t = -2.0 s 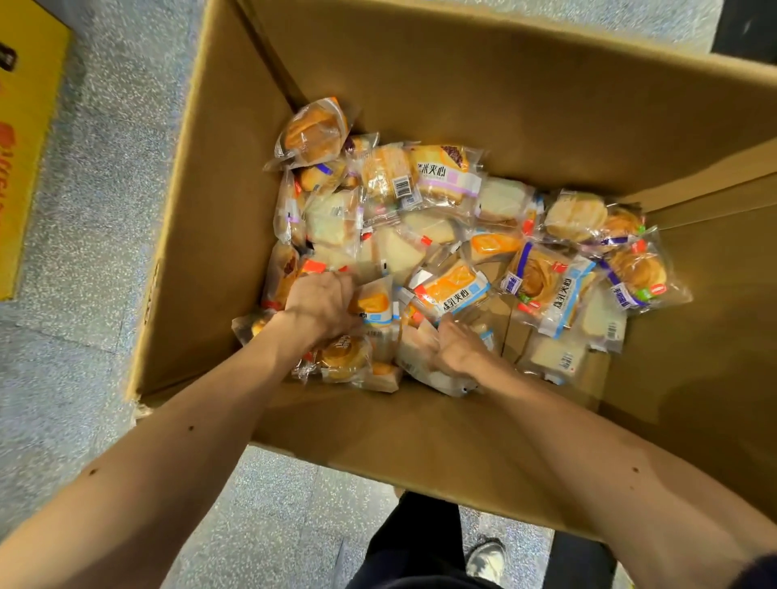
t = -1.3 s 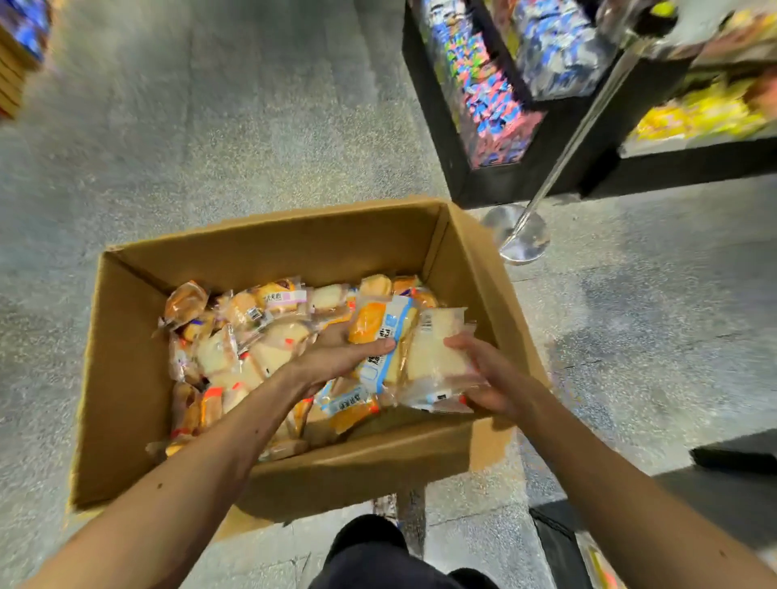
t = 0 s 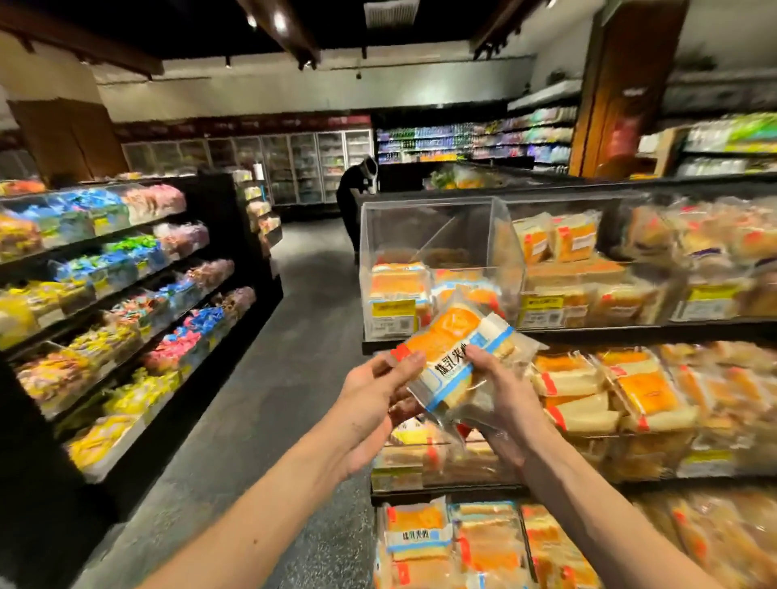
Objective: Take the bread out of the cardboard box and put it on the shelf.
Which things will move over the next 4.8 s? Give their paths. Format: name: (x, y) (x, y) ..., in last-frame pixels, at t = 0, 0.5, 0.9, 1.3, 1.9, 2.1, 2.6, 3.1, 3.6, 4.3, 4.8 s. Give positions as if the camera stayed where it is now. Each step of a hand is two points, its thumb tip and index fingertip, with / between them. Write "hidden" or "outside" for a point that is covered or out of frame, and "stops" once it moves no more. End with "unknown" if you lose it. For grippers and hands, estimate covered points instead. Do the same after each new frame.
blue-label sandwich bread pack: (452, 352) (463, 250) (430, 213) (464, 227) (460, 264) (462, 267) (446, 256) (425, 240) stops
blue-label sandwich bread pack: (467, 410) (470, 320) (507, 256) (498, 255) (489, 263) (490, 264) (484, 221) (447, 215) (417, 264) (408, 283) (402, 284)
blue-label sandwich bread pack: (504, 364) (498, 286) (536, 211) (520, 215) (504, 220) (504, 224) (490, 219) (474, 238) (480, 238) (470, 223) (437, 233)
left hand: (426, 365)/(427, 358) (453, 264)/(450, 261) (430, 219)/(415, 200) (464, 239)/(455, 223) (458, 261)/(457, 250) (444, 274)/(447, 274) (488, 245)/(493, 187) (443, 203)/(450, 210) (417, 258)/(412, 252) (403, 271)/(429, 274) (441, 215)/(444, 237)
right hand: (463, 350)/(457, 343) (481, 257)/(470, 261) (519, 209)/(520, 212) (504, 216)/(509, 215) (492, 222)/(496, 219) (494, 222)/(498, 225) (497, 182)/(465, 211) (474, 223)/(475, 222) (482, 234)/(491, 227) (467, 224)/(482, 198) (461, 247)/(439, 216)

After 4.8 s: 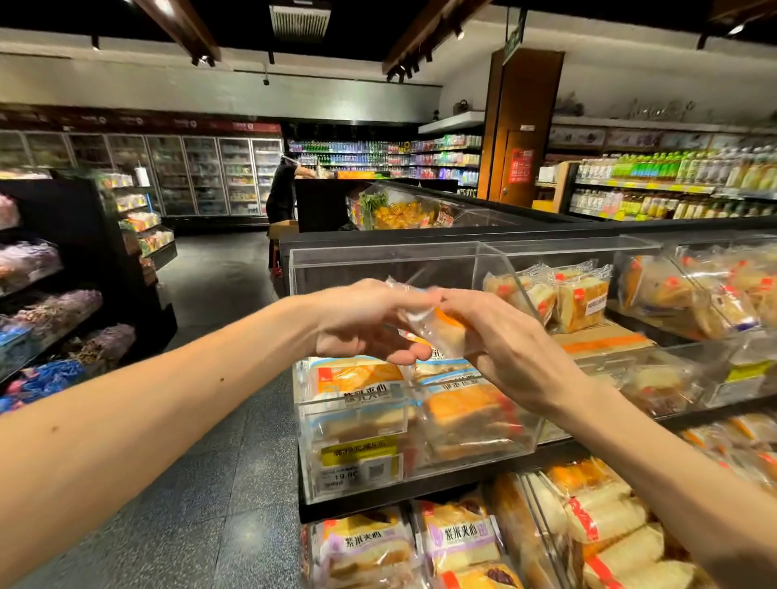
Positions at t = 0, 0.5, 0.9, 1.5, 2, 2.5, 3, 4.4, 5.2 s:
blue-label sandwich bread pack: (435, 322) (461, 336) (463, 358) (433, 363) stops
left hand: (439, 290)/(442, 324) (440, 339)/(452, 314) (436, 366)/(450, 355) (410, 377)/(407, 373) unknown
right hand: (468, 339)/(439, 292) (456, 342)/(456, 286) (472, 375)/(470, 343) (444, 410)/(448, 382) unknown

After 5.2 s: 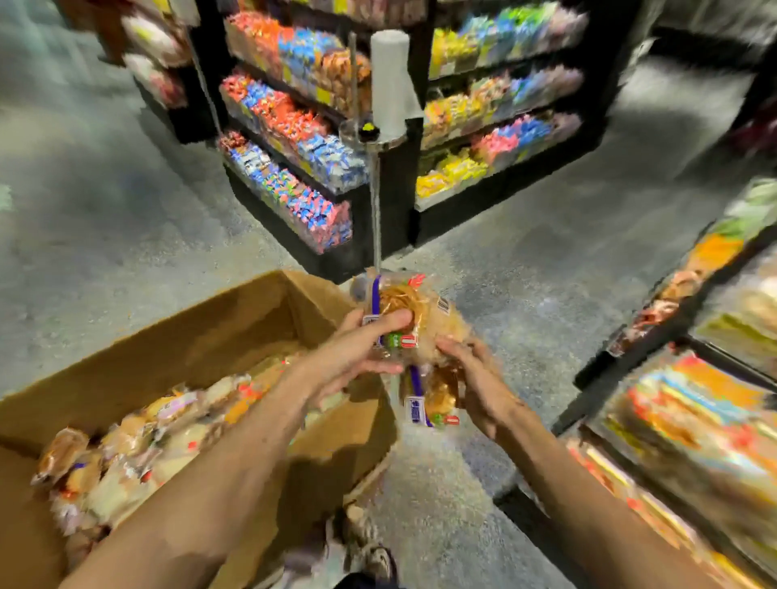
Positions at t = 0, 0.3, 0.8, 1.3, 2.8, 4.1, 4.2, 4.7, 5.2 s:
purple-label round bread pack: (401, 311) outside hidden hidden hidden hidden hidden hidden hidden
purple-label round bread pack: (447, 325) outside hidden hidden hidden hidden hidden hidden hidden
purple-label round bread pack: (435, 395) outside hidden hidden hidden hidden hidden hidden hidden
left hand: (413, 321)/(400, 309) outside unknown
right hand: (430, 344)/(437, 343) outside unknown

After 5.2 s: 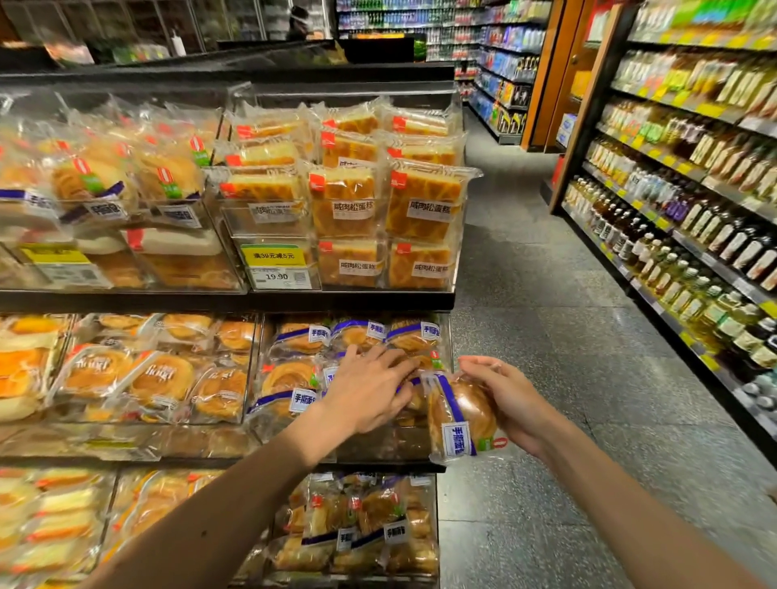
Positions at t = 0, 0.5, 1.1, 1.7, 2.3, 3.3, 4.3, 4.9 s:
purple-label round bread pack: (415, 383) (398, 382) (398, 382) (398, 382) (398, 382) hidden hidden hidden
purple-label round bread pack: (463, 415) (442, 386) (310, 349) (294, 331) (294, 326) hidden hidden hidden
left hand: (414, 381)/(417, 352) (388, 351)/(397, 339) (295, 372)/(295, 331) (274, 347)/(279, 315) (274, 340)/(281, 325) unknown
right hand: (456, 365)/(453, 364) (459, 347)/(450, 344) (339, 337)/(335, 329) (299, 337)/(324, 316) (306, 328)/(327, 325) outside unknown

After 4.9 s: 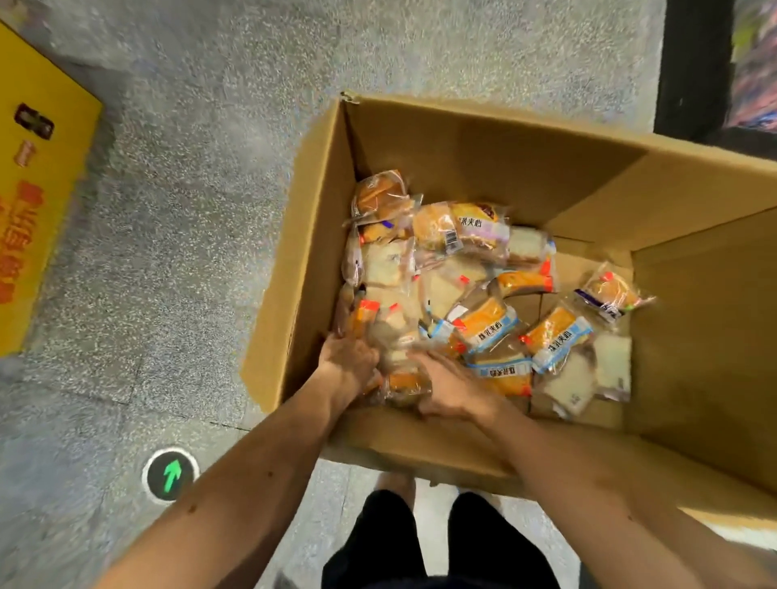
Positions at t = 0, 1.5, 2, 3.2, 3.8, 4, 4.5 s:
orange-label round bread pack: (406, 383) (521, 368) (547, 379) hidden hidden hidden hidden
left hand: (373, 364)/(374, 352) (463, 392)/(409, 392) (440, 403)/(422, 381) unknown
right hand: (420, 409)/(408, 352) (534, 369)/(534, 339) (558, 383)/(558, 347) unknown

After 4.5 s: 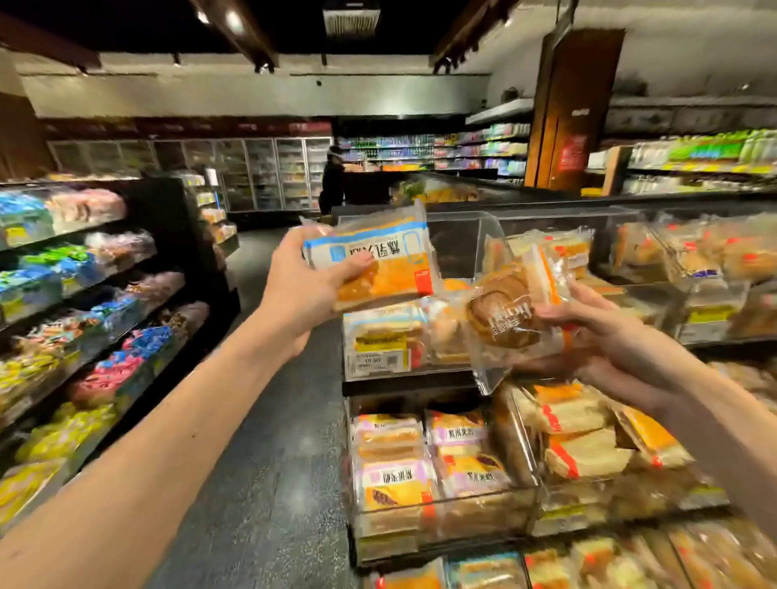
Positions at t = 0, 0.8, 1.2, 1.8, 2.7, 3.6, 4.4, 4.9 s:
blue-label sandwich bread pack: (374, 259) (404, 274) (389, 293) (395, 294) (395, 294) hidden hidden hidden
orange-label round bread pack: (510, 311) (483, 243) (472, 244) (449, 245) outside outside outside outside
orange-label round bread pack: hidden hidden hidden (487, 261) outside outside outside outside
left hand: (371, 255)/(339, 238) (401, 271)/(377, 242) (387, 284)/(386, 285) (461, 248)/(468, 222) outside/(752, 442) outside outside/(767, 404) outside
right hand: (537, 312)/(521, 274) (494, 249)/(503, 220) (489, 245)/(493, 219) (462, 238)/(469, 227) outside outside outside outside

